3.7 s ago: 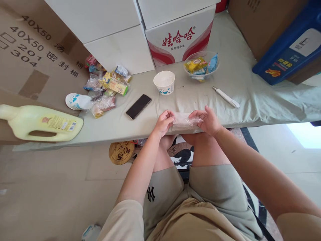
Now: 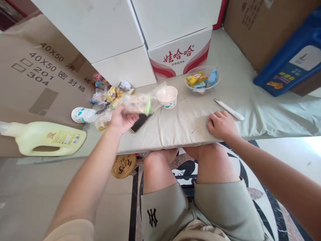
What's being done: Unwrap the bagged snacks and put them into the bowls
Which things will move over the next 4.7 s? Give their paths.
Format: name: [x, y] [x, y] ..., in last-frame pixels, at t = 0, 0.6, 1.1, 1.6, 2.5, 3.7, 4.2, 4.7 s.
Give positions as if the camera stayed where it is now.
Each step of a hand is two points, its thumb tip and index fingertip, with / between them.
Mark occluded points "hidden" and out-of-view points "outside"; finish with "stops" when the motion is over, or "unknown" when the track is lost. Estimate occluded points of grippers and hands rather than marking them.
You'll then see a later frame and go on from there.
white utility knife: [230, 110] [230, 110] [230, 110] [230, 110] [196, 122] [223, 108] [226, 109] [226, 109]
green-edged cracker packet: [137, 104] [187, 117] [187, 120] [187, 123] [187, 126] [196, 125] [196, 126] [194, 126]
clear plastic wrap: [143, 102] [189, 116] [189, 120] [188, 123] [187, 129] [198, 125] [195, 134] [191, 139]
left hand: [132, 104]/[135, 104] [182, 121]/[180, 107] [183, 113]/[184, 111] [183, 115]/[179, 114] [178, 119]/[177, 119] [168, 118]/[169, 118] [180, 136]/[182, 139] [183, 123]/[181, 125]
right hand: [210, 121]/[210, 122] [209, 119]/[209, 120] [210, 119]/[210, 120] [210, 119]/[210, 120] [199, 126]/[199, 134] [229, 120]/[225, 115] [207, 140]/[207, 143] [202, 132]/[195, 124]

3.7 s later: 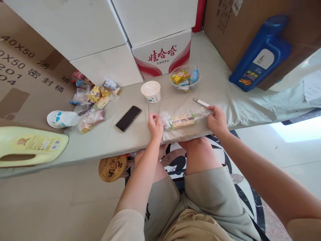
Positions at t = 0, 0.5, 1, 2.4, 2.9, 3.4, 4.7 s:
green-edged cracker packet: [182, 121] [182, 122] [179, 122] [177, 74] [186, 79] stops
clear plastic wrap: [183, 120] [180, 128] [177, 134] [174, 121] [175, 125] [177, 129] [175, 118]
left hand: [155, 116]/[157, 117] [166, 132]/[168, 135] [169, 121]/[168, 122] [164, 116]/[165, 118] [165, 117]/[165, 118] [162, 114]/[162, 111] [155, 127]/[155, 130]
right hand: [210, 115]/[206, 110] [191, 134]/[192, 137] [187, 127]/[180, 120] [169, 82]/[172, 81] [191, 137]/[185, 127] [201, 137]/[199, 140] [202, 121]/[202, 120]

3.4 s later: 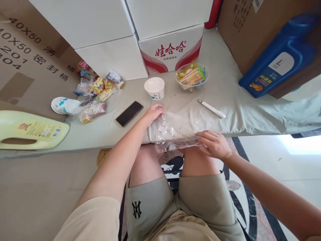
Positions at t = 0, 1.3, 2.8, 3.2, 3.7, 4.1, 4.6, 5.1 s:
clear plastic wrap: [177, 130] [176, 119] [174, 125] [173, 126] [173, 128] [180, 142] [172, 126] [172, 129]
left hand: [163, 113]/[163, 110] [154, 126]/[154, 128] [152, 121]/[149, 116] [149, 125]/[152, 120] [151, 123]/[153, 112] [164, 126]/[168, 113] [169, 129]/[170, 126] [161, 125]/[163, 124]
right hand: [200, 141]/[198, 144] [203, 125]/[204, 124] [199, 126]/[202, 112] [200, 124]/[195, 127] [193, 142]/[189, 125] [175, 134]/[173, 125] [174, 126]/[175, 123] [181, 126]/[183, 126]

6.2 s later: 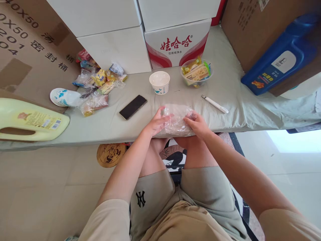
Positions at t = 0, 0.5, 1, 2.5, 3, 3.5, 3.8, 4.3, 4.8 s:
red-brown snack packet: [99, 102] [99, 102] [99, 102] [99, 102] [99, 102] [100, 102] [108, 100] [171, 112] [177, 112]
clear plastic wrap: [177, 119] [177, 119] [178, 122] hidden [160, 80] stops
clear plastic wrap: [95, 103] [95, 103] [95, 103] [95, 103] [95, 103] [98, 103] [106, 100] [170, 110] [177, 112]
left hand: [173, 119]/[168, 108] [171, 120]/[172, 113] [167, 115]/[167, 117] unknown
right hand: [182, 118]/[186, 118] [182, 119]/[181, 117] [188, 114]/[186, 121] [187, 114]/[187, 118] [186, 116]/[187, 119] stops

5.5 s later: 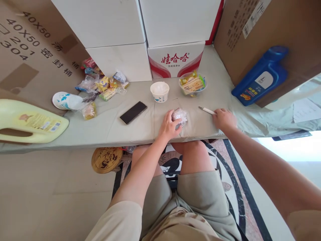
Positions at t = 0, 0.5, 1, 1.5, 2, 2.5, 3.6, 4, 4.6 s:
white utility knife: [211, 112] [192, 120] [214, 112] stops
clear plastic wrap: [180, 117] [180, 116] [182, 116] [182, 114] [183, 116] [176, 118] [177, 131] [181, 122] [187, 120]
left hand: [180, 126]/[181, 120] [182, 127]/[183, 118] [181, 126]/[181, 116] [181, 127]/[184, 115] [180, 125]/[179, 111] [168, 117]/[166, 111] [172, 125]/[174, 122] [172, 113]/[169, 117] [165, 115]/[166, 118]
right hand: [214, 114]/[213, 113] [195, 122]/[195, 128] [212, 117]/[211, 113] [203, 121]/[201, 119] [202, 121]/[201, 119] [188, 123]/[185, 115] [187, 130]/[184, 131] [179, 123]/[179, 122] [178, 125]/[184, 121]

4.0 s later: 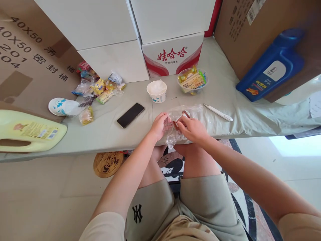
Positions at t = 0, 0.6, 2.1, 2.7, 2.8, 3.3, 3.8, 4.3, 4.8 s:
red-brown snack packet: [181, 118] [183, 121] [193, 81] stops
clear plastic wrap: [180, 125] [188, 121] [180, 117] [176, 119] [175, 116] [177, 134] [186, 135] [178, 120] [177, 124]
left hand: [170, 115]/[167, 119] [163, 117]/[164, 120] [163, 118]/[164, 121] [161, 113]/[162, 115] [160, 111]/[161, 112] [179, 121]/[175, 126] [183, 118]/[188, 131] [165, 111]/[162, 113] [165, 138]/[165, 136]
right hand: [178, 125]/[179, 124] [177, 127]/[184, 122] [186, 113]/[177, 100] [189, 131]/[184, 127] [189, 130]/[185, 123] [192, 126]/[193, 111] [194, 126]/[190, 113] [198, 120]/[197, 127] [195, 121]/[198, 125]

